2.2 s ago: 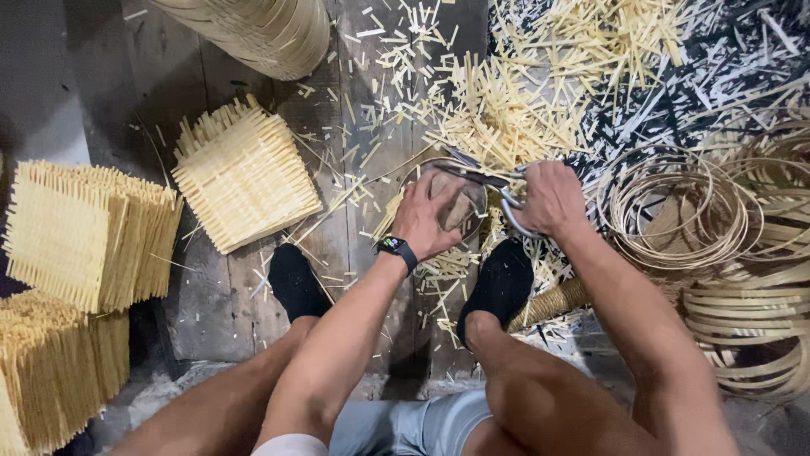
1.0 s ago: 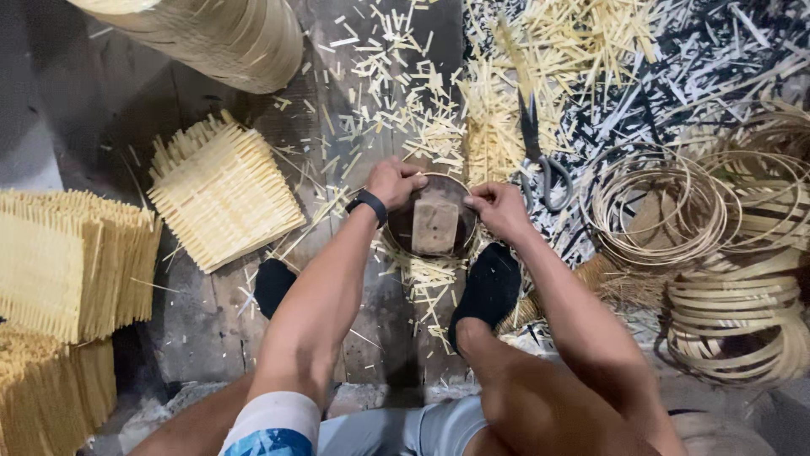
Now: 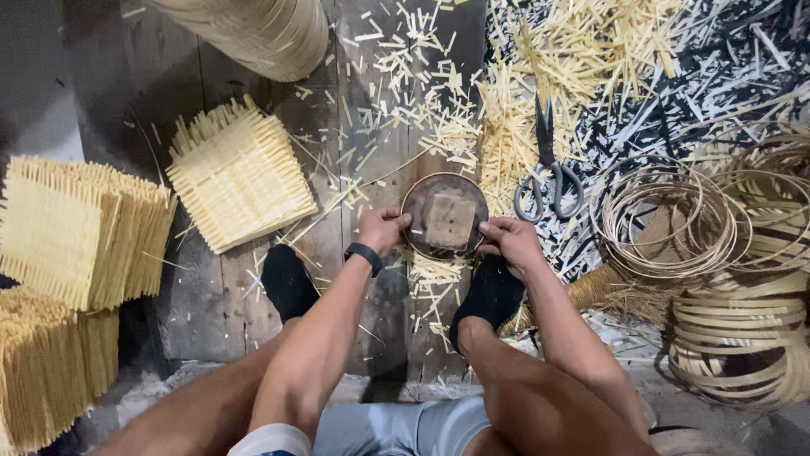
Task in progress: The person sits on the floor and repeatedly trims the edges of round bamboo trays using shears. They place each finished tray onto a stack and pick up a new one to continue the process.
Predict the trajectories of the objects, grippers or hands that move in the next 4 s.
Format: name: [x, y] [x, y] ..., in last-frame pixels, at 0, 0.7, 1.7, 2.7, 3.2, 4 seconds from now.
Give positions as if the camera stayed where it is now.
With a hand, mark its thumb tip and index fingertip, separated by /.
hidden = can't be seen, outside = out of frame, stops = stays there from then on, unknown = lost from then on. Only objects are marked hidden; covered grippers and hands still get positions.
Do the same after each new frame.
round wooden mold with block handle: [444, 215] [445, 201] [515, 206] [520, 206] [521, 207] [425, 200]
round bamboo tray: [444, 215] [443, 202] [437, 200] outside outside outside
left hand: [410, 217]/[407, 216] [426, 229]/[431, 231] [399, 172]/[392, 166] outside [204, 7]/outside [278, 215]/[253, 180]
right hand: [484, 226]/[483, 227] [473, 226]/[473, 233] [536, 201]/[532, 193] [511, 207]/[554, 182] [518, 202]/[558, 185] [470, 203]/[463, 219]

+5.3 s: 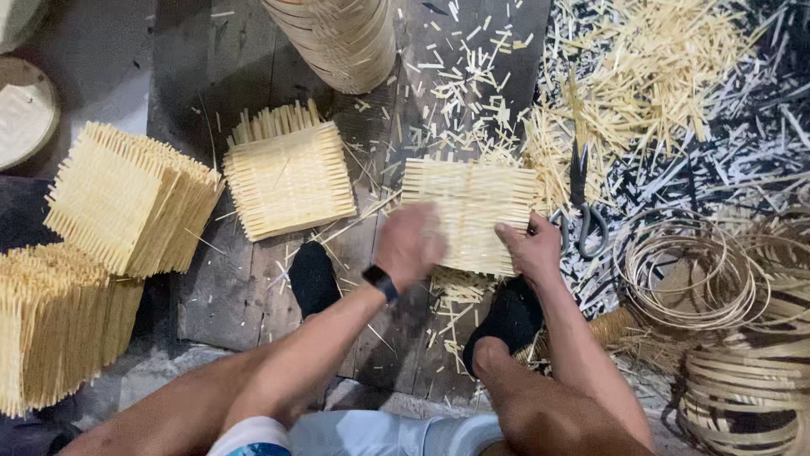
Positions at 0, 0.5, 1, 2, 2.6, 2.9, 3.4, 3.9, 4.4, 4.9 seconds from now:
bamboo ring: hidden hidden [706, 269] [512, 390] [518, 398] [516, 375] [502, 229] [482, 226] [472, 210] [473, 203]
left hand: [434, 245]/[430, 225] [423, 216]/[417, 205] [433, 192]/[417, 174] [499, 221]/[495, 308] [481, 224]/[472, 298] [479, 211]/[461, 278] [436, 162]/[436, 197] [432, 160]/[427, 187] [431, 190]/[426, 186] [432, 190]/[429, 184]
right hand: [497, 231]/[505, 222] [513, 223]/[533, 227] [744, 259]/[755, 251] [508, 344]/[493, 316] [498, 327]/[497, 309] [482, 295]/[492, 274] [605, 190]/[567, 231] [581, 203]/[542, 230] [517, 210]/[527, 205] [522, 205]/[529, 199]

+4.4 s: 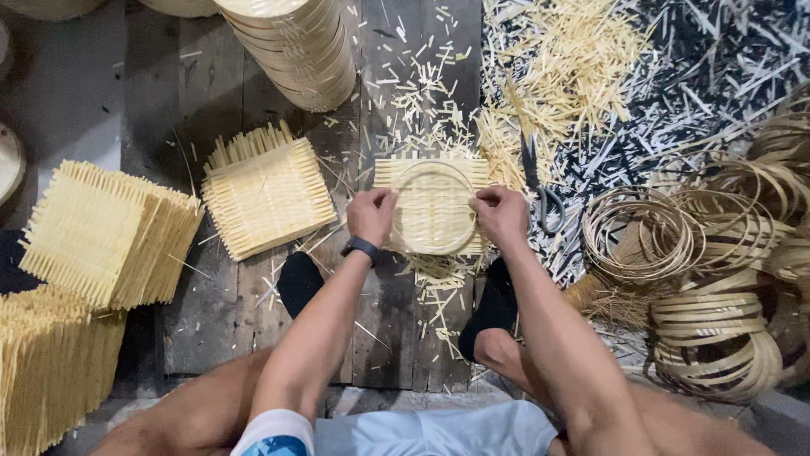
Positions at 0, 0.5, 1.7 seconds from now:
bamboo ring: [433, 208] [433, 203] [457, 202]
left hand: [394, 194]/[389, 192] [394, 197]/[391, 192] [438, 169]/[437, 161]
right hand: [471, 202]/[478, 197] [475, 198]/[479, 193] [460, 215]/[466, 239]

